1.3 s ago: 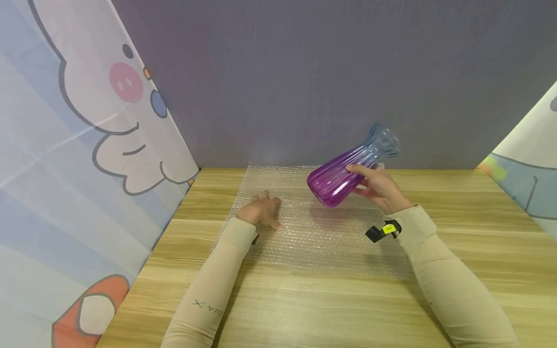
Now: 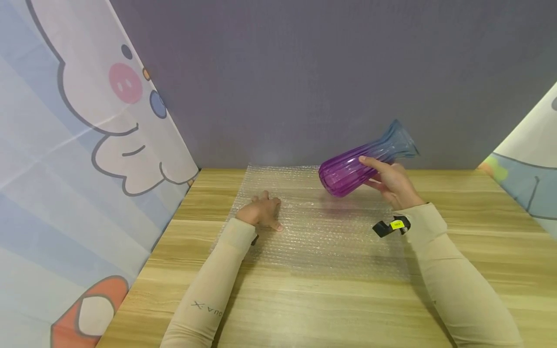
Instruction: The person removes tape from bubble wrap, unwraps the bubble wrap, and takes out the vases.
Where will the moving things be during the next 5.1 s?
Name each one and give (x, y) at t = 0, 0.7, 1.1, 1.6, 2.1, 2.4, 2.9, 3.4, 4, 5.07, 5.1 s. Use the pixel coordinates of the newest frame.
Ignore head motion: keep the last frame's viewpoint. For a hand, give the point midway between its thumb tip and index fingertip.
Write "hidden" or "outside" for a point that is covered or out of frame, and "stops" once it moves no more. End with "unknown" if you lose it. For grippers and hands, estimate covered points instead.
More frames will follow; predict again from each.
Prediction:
purple and blue glass vase: (366, 161) (373, 159) (376, 158) (379, 158) (381, 157) (382, 157) (387, 156) (395, 154) (403, 153) (413, 156) (413, 156)
right hand: (367, 157) (371, 156) (372, 155) (374, 157) (372, 157) (375, 156) (379, 152) (388, 150) (398, 148) (408, 151) (408, 151)

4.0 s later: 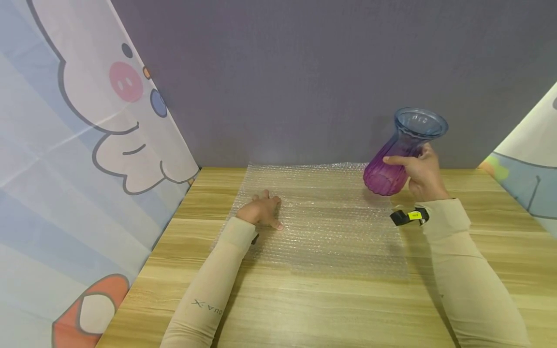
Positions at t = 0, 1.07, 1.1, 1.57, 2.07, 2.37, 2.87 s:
purple and blue glass vase: (404, 152) (414, 155) (414, 155) (417, 159) (419, 161) (422, 162) hidden
right hand: (398, 147) (408, 150) (409, 150) (413, 154) (418, 153) (421, 153) unknown

